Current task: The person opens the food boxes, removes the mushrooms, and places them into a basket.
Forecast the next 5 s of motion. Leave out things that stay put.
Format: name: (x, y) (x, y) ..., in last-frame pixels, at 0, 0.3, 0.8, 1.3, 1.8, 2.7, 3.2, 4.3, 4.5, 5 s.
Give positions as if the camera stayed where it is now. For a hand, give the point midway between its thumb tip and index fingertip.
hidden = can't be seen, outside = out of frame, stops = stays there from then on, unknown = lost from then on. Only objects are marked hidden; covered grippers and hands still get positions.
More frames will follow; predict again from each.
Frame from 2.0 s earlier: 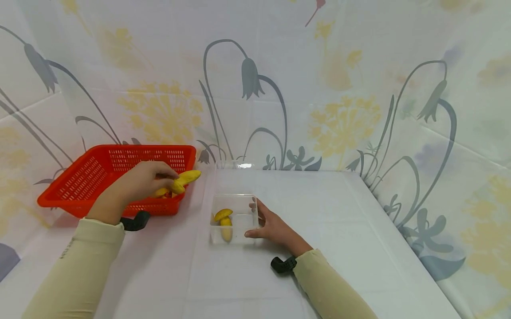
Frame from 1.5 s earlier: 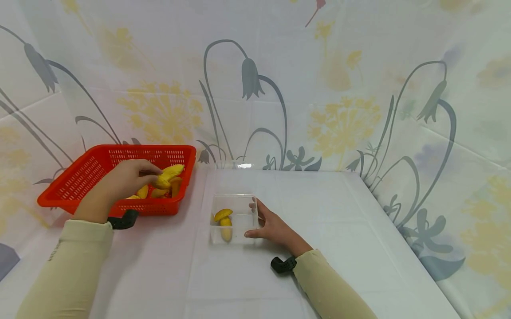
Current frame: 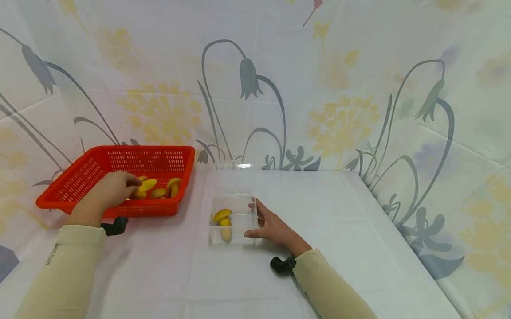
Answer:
left hand: (146, 189) (144, 191) (144, 190) (152, 187) (169, 184) (201, 189) (217, 196) (237, 211) (237, 214) (234, 218)

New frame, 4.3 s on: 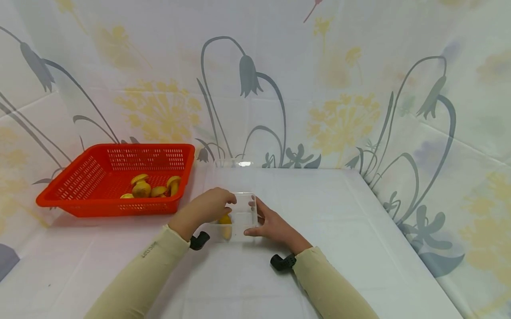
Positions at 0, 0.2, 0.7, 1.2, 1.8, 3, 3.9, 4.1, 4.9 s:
yellow mushroom: (226, 225) (226, 225) (226, 224) (230, 222) (231, 220) (228, 206) (203, 184) (196, 179) (170, 166)
left hand: (237, 210) (237, 213) (234, 216) (239, 216) (242, 215) (235, 195) (207, 174) (198, 169) (170, 156)

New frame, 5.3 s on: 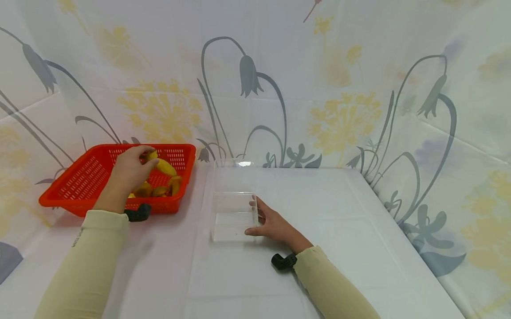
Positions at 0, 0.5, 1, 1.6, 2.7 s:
yellow mushroom: (162, 165) (156, 168) (158, 173) (158, 177) (161, 181)
left hand: (162, 156) (156, 161) (159, 165) (159, 170) (158, 175)

